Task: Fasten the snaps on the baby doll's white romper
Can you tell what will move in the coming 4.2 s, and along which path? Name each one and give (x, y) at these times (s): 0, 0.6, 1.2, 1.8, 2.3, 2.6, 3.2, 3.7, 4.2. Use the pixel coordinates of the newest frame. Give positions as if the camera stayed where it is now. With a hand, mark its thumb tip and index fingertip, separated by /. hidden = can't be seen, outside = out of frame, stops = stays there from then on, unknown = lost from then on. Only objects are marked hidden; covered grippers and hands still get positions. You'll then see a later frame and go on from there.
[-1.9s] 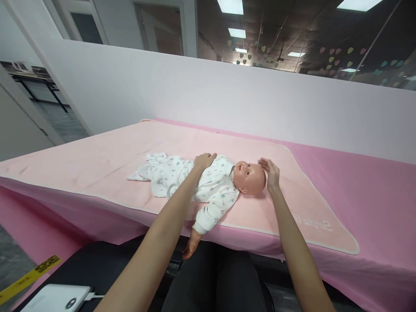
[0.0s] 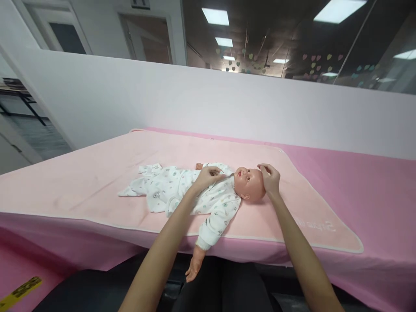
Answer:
thermometer with blue end: hidden hidden (222, 149) (266, 213) stops
left hand: (226, 176)/(223, 175) (213, 165)/(213, 165) (225, 181)/(228, 180) (222, 172)/(225, 176) (217, 169)/(220, 174) (221, 177)/(222, 176) (222, 180)/(223, 176) stops
right hand: (263, 167)/(258, 168) (227, 173)/(222, 176) (250, 151)/(244, 160) (280, 218)/(275, 211) (220, 185)/(214, 181) (226, 184)/(222, 181) (223, 183)/(218, 179) (223, 183)/(219, 177) (224, 185)/(224, 176)

